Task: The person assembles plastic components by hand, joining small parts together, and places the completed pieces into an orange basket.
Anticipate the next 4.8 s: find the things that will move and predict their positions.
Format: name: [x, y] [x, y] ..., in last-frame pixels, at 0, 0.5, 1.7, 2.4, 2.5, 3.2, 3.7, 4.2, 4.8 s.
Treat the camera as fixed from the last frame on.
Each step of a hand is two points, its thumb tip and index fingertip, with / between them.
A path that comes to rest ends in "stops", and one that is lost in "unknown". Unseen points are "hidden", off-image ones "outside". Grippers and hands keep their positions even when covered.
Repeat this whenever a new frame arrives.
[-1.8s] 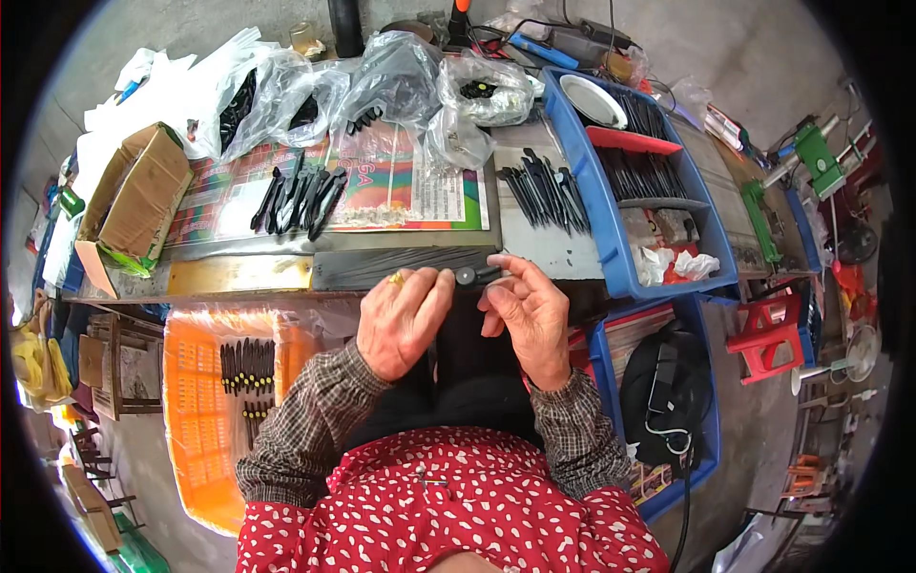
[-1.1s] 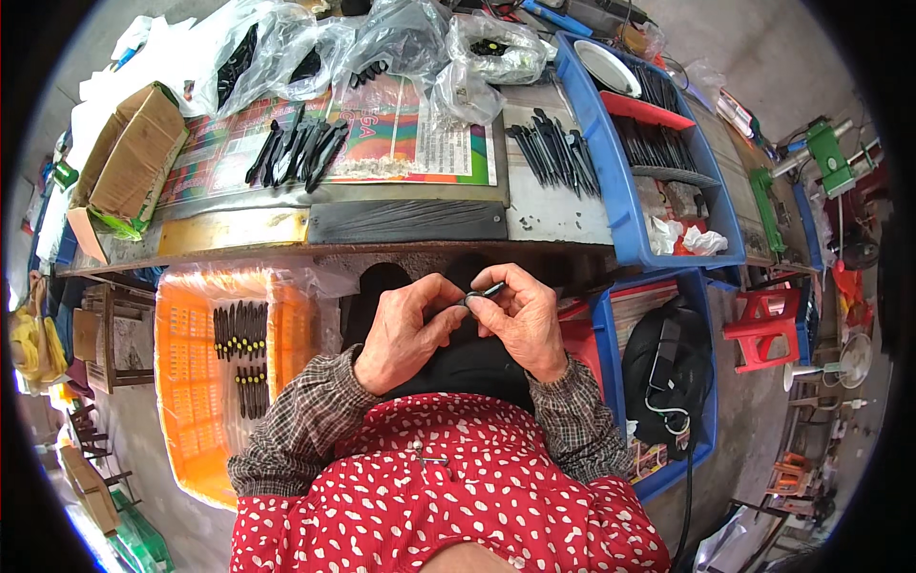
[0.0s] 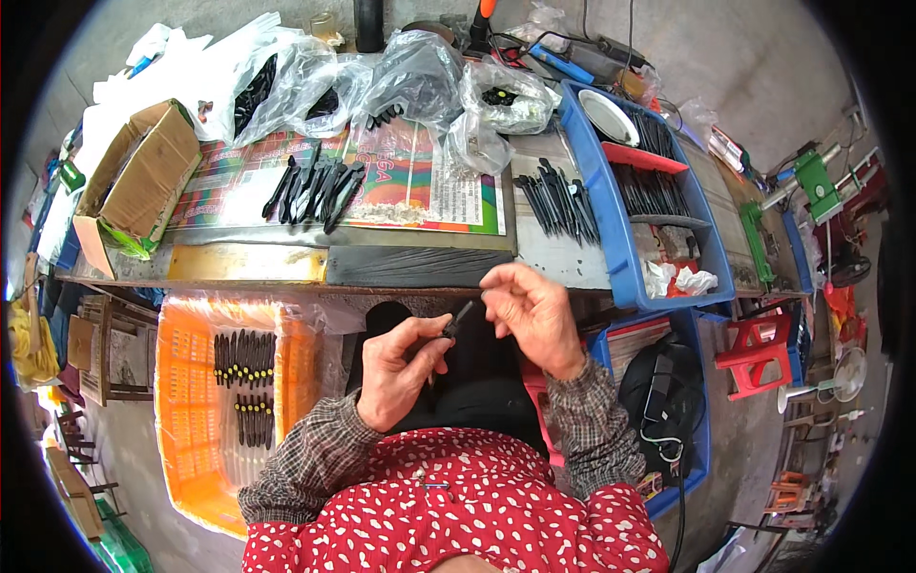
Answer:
black plastic compass assembly: [448, 332] [416, 292] [402, 271] [406, 272] [404, 274] [433, 314] [441, 327] [453, 339] [462, 341]
small yellow and black cap: hidden hidden hidden hidden [498, 93] [459, 323] [463, 335] [473, 343] [472, 343]
left hand: [446, 348]/[449, 322] [406, 295]/[413, 287] [395, 279]/[398, 273] [398, 281]/[401, 272] [396, 282]/[401, 273] [423, 325]/[429, 311] [429, 337]/[436, 325] [444, 351]/[451, 338] [454, 358]/[459, 340]
right hand: [487, 294]/[487, 285] [503, 159]/[505, 162] [494, 104]/[497, 100] [504, 86]/[508, 85] [499, 96]/[502, 94] [460, 334]/[467, 320] [461, 346]/[464, 320] [464, 360]/[472, 331] [464, 358]/[477, 331]

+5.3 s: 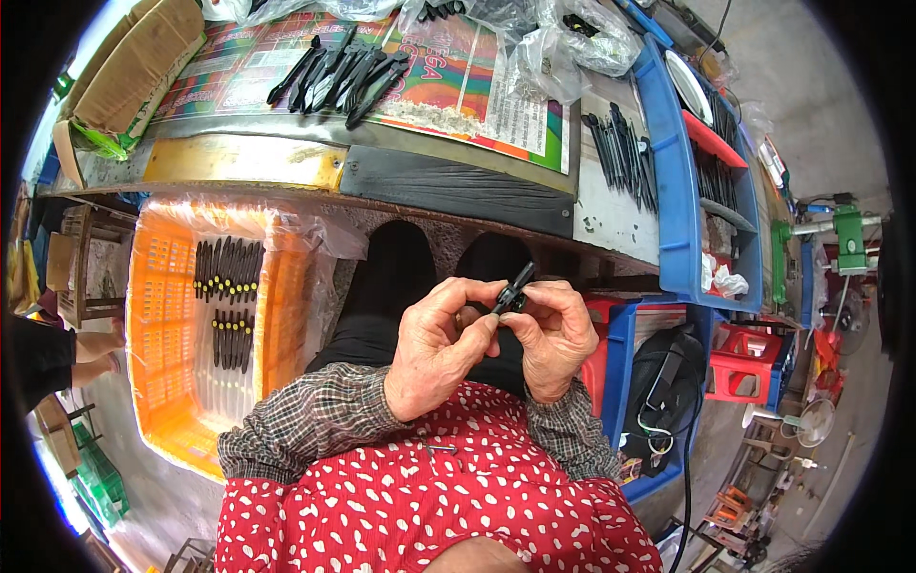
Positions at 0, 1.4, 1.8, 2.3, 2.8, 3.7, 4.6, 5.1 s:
right hand: [504, 316]/[529, 290] [501, 304]/[517, 297] [507, 294]/[512, 300] [513, 303]/[530, 295] [504, 318]/[533, 300] [493, 310]/[520, 288] [494, 302]/[518, 290] [504, 290]/[517, 297]

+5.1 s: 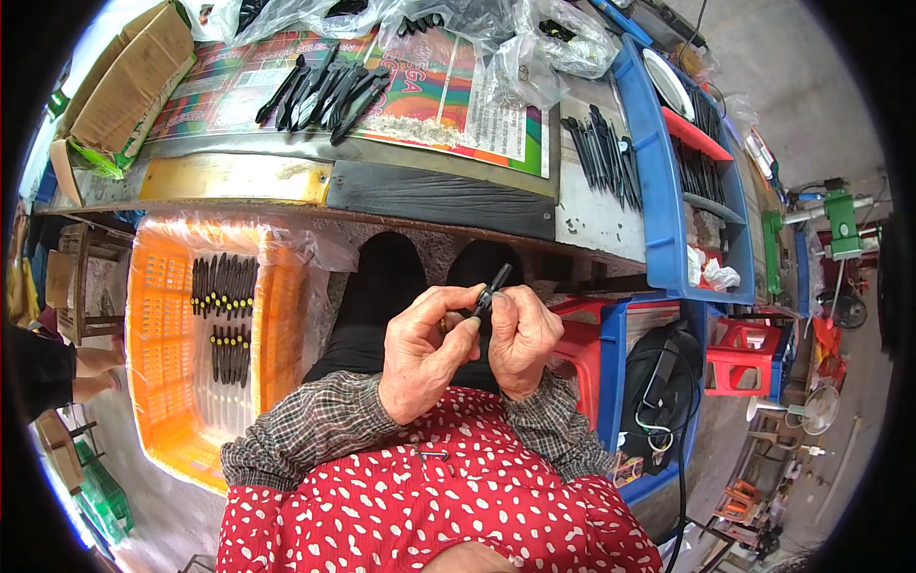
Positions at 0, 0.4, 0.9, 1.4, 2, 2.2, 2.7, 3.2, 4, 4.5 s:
black plastic compass assembly: [484, 301] [488, 304] [486, 296] [484, 300] [488, 302] [489, 302] [472, 293] [500, 300] stops
right hand: [489, 294]/[502, 300] [493, 298]/[517, 291] [483, 298]/[506, 292] [497, 307]/[524, 256] [494, 290]/[529, 233] [480, 312]/[515, 244] [466, 310]/[516, 246] [488, 310]/[518, 314] [500, 317]/[526, 311] [490, 322]/[521, 311]

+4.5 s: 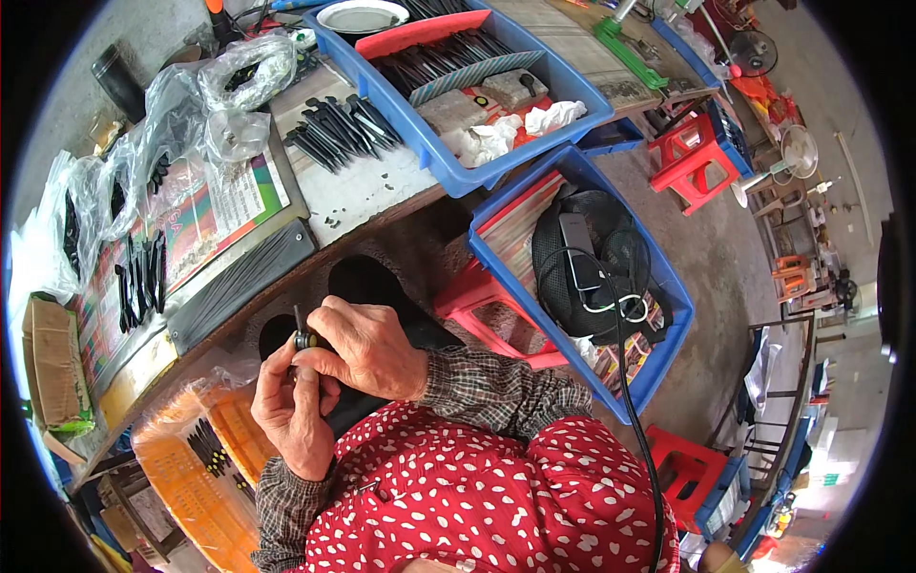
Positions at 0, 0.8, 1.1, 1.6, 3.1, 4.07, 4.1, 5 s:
black plastic compass assembly: [303, 338] [314, 338] [310, 337] [304, 340] [308, 342] [301, 350] [302, 350] [298, 361]

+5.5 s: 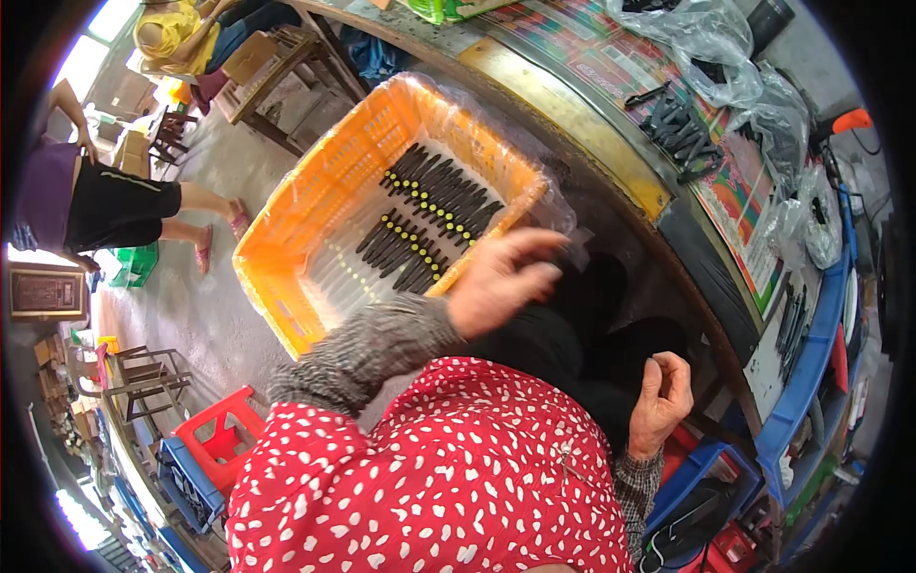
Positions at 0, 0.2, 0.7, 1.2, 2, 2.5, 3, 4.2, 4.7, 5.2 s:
black plastic compass assembly: [561, 254] [418, 206] [358, 225] [359, 218] [372, 220] [372, 220] [372, 221] [355, 238] hidden hidden
left hand: [546, 272]/[557, 241] [421, 216]/[423, 197] [358, 233]/[354, 223] [357, 226]/[356, 216] [362, 225]/[369, 213] [357, 233]/[364, 218] [357, 235]/[366, 219] [552, 274]/[579, 259] [586, 180]/[607, 167] [640, 85]/[649, 79]
right hand: [651, 361]/[657, 358] [641, 358]/[647, 358] [626, 357]/[632, 359] [616, 350]/[622, 353] [612, 350]/[617, 353] [614, 350]/[619, 351] [613, 350]/[618, 352] [605, 354]/[614, 352] [608, 351]/[617, 350] [625, 351]/[633, 350]

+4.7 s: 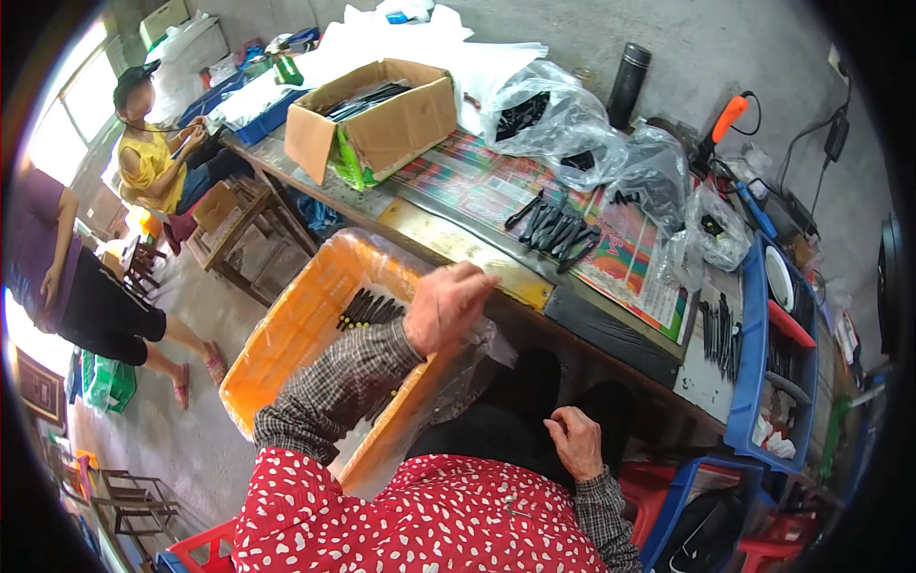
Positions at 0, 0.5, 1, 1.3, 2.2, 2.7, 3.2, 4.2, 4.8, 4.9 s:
wide black plastic compass leg: [524, 209] [524, 209] [526, 199] [530, 197] [535, 202] [569, 254] [588, 247] [563, 199] hidden hidden
thin black plastic compass leg: [706, 329] [706, 329] [706, 329] [706, 329] [701, 320] [696, 328] [698, 356] [682, 346] [670, 350] [670, 350]
left hand: [483, 296]/[495, 281] [523, 203]/[530, 195] [521, 207]/[513, 200] [518, 204]/[517, 198] [524, 212]/[530, 201] [567, 259]/[569, 250] [584, 262]/[591, 258] [568, 211]/[566, 208] [573, 161]/[573, 160] [571, 160]/[568, 159]
right hand: [551, 422]/[559, 419] [563, 417]/[571, 415] [620, 395]/[629, 395] [697, 359]/[703, 357] [701, 337]/[707, 341] [699, 337]/[704, 340] [690, 350]/[696, 344] [674, 345]/[675, 349] [662, 351]/[667, 350] [661, 353]/[666, 352]

